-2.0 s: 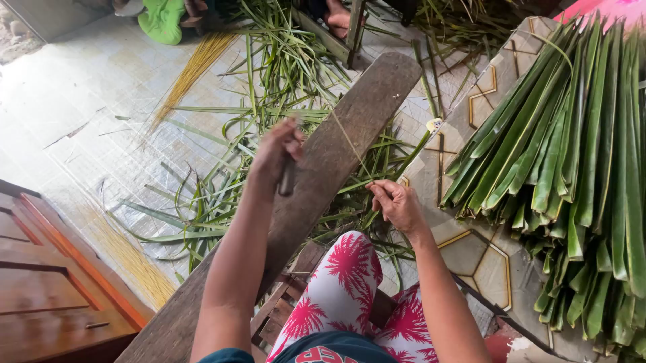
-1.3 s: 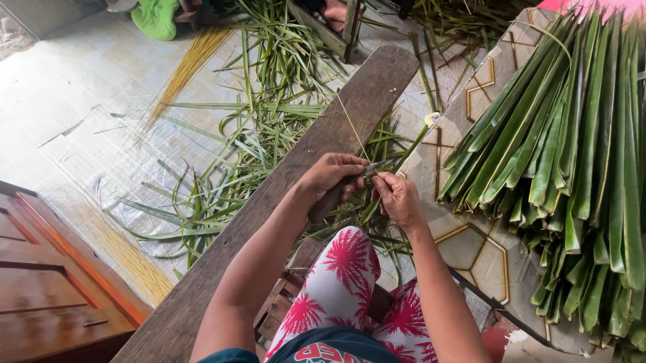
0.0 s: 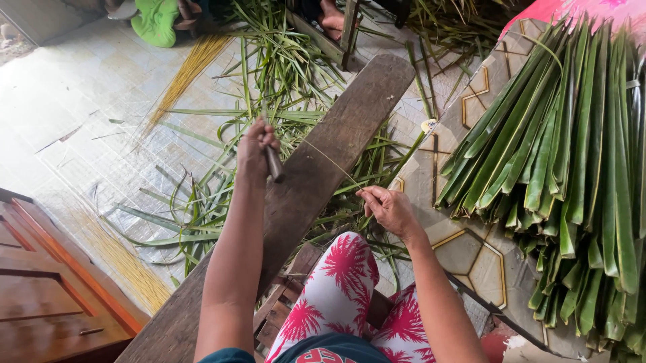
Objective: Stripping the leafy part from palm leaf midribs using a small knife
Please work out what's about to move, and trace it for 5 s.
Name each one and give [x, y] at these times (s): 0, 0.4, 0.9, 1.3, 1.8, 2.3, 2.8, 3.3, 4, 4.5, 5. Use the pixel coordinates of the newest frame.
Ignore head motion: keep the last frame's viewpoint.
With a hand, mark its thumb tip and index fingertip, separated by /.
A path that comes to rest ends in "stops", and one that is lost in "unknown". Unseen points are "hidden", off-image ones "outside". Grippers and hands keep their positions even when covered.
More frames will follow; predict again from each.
small knife with dark handle: [270, 150] [289, 162] [358, 192] [353, 190] [311, 165] [316, 172] [347, 188] [305, 160] [328, 176] [343, 188] [305, 169]
thin palm leaf midrib: [302, 139] [358, 105] [353, 88] [343, 101] [321, 125] [348, 101] [344, 100] [317, 121] [341, 103] [339, 107] [348, 109]
left hand: [265, 123]/[267, 117] [289, 123]/[292, 128] [372, 176]/[378, 168] [368, 175]/[374, 169] [319, 139]/[322, 131] [327, 141]/[332, 131] [365, 170]/[370, 164] [310, 129]/[313, 122] [344, 155]/[350, 147] [358, 168]/[364, 162] [314, 137]/[319, 122]
right hand: [363, 191]/[358, 194] [378, 182]/[370, 177] [385, 175]/[379, 180] [380, 179]/[375, 185] [373, 186]/[368, 185] [386, 178]/[377, 180] [384, 180]/[376, 184] [375, 188]/[368, 190] [380, 181]/[375, 180] stops

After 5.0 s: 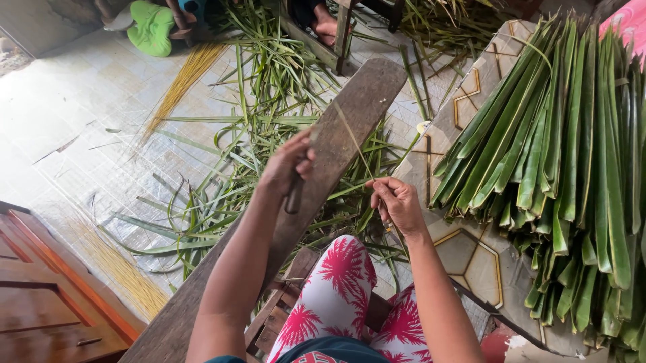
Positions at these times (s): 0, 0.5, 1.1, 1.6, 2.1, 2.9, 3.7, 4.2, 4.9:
small knife with dark handle: [300, 172] [345, 197] [333, 191] [282, 157] [338, 193] [324, 191] [286, 154] [347, 198] [339, 193]
thin palm leaf midrib: [340, 113] [332, 106] [327, 108] [303, 133] [330, 106] [331, 110] [299, 132] [330, 108] [323, 112]
left hand: [308, 141]/[313, 126] [360, 178]/[368, 171] [350, 168]/[355, 161] [281, 125]/[285, 114] [353, 178]/[363, 169] [344, 170]/[352, 163] [283, 124]/[285, 114] [363, 182]/[368, 175] [356, 179]/[359, 175]
right hand: [375, 184]/[367, 185] [371, 187]/[368, 184] [369, 187]/[363, 188] [363, 193]/[359, 190] [367, 186]/[363, 187] [368, 187]/[363, 190] [361, 197]/[358, 193] [371, 185]/[366, 186] [366, 187]/[363, 189]

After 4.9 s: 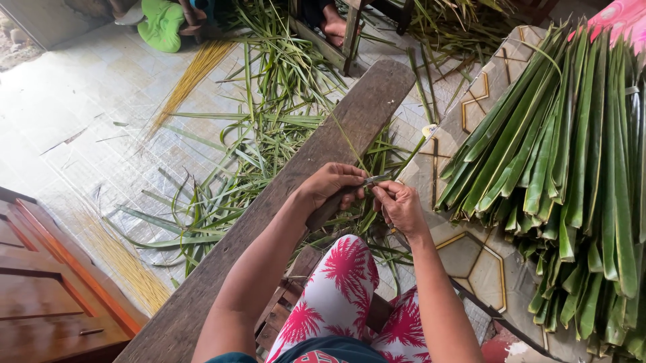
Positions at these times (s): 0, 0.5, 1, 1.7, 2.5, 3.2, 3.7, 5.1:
small knife with dark handle: [345, 195] [325, 178] [294, 165] [277, 163] [355, 201] [313, 169] [285, 159] [309, 176]
thin palm leaf midrib: [332, 113] [326, 125] [312, 137] [333, 131] [344, 95] [317, 129] [322, 132] [328, 119]
left hand: [363, 181]/[365, 177] [340, 160]/[345, 157] [305, 141]/[310, 135] [277, 132]/[280, 124] [371, 183]/[375, 176] [318, 144]/[321, 137] [283, 130]/[285, 122] [322, 149]/[328, 141]

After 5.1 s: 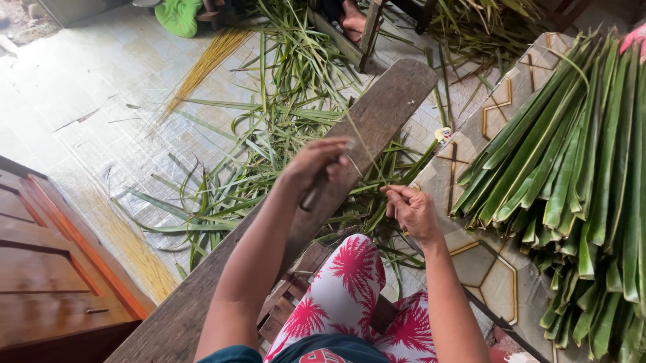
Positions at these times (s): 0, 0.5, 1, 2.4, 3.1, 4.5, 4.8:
small knife with dark handle: [324, 174] [352, 190] [331, 175] [331, 172] [338, 180] stops
left hand: [340, 148]/[346, 140] [373, 173]/[378, 169] [349, 151]/[356, 145] [346, 150]/[351, 144] [357, 158]/[364, 149] [350, 155]/[356, 148] [355, 158]/[362, 152]

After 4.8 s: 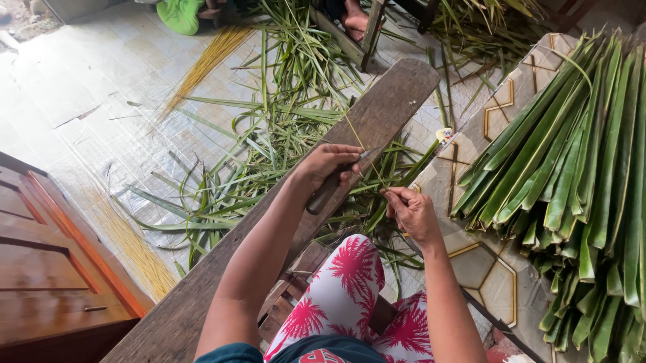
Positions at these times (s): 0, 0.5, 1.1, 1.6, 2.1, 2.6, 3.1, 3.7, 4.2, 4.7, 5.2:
small knife with dark handle: [338, 175] [313, 158] [343, 176] [314, 160] [361, 197] [344, 180] [302, 148] [360, 194] [324, 167] [335, 177] [368, 202]
thin palm leaf midrib: [347, 117] [333, 126] [350, 112] [357, 114] [363, 97] [349, 109] [330, 125] [358, 99] [340, 125] [379, 91] [367, 96]
left hand: [357, 157]/[363, 151] [324, 130]/[329, 123] [363, 156]/[369, 150] [325, 128]/[329, 120] [383, 181]/[391, 175] [365, 157]/[372, 152] [307, 116]/[311, 107] [383, 179]/[390, 173] [338, 143]/[343, 136] [353, 151]/[360, 139] [393, 186]/[400, 181]
right hand: [387, 194]/[383, 192] [386, 196]/[381, 195] [388, 191]/[386, 187] [391, 190]/[386, 188] [399, 186]/[390, 193] [396, 188]/[386, 194] [390, 193]/[381, 198] [392, 188]/[386, 191] [388, 194]/[382, 195] [416, 184]/[402, 187] [414, 190]/[408, 197]

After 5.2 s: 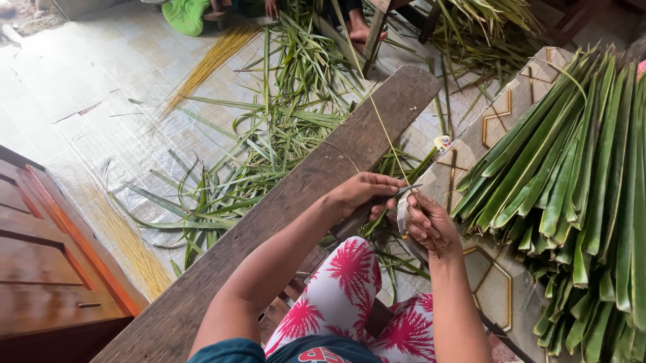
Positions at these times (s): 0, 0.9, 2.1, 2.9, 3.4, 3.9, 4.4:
small knife with dark handle: [371, 206] [338, 165] [351, 170] [370, 204] [337, 163] [368, 201] [364, 199]
thin palm leaf midrib: [373, 102] [357, 122] [361, 121] [376, 103] [352, 131] [366, 110] [356, 119]
left hand: [396, 190]/[403, 186] [352, 138]/[358, 128] [365, 147]/[371, 139] [393, 187]/[400, 181] [339, 136]/[343, 131] [390, 185]/[397, 178] [386, 181]/[391, 176]
right hand: [416, 195]/[411, 202] [409, 199]/[406, 208] [411, 199]/[399, 197] [404, 191]/[400, 193] [394, 197]/[391, 194] [401, 192]/[399, 190] [401, 192]/[399, 194]

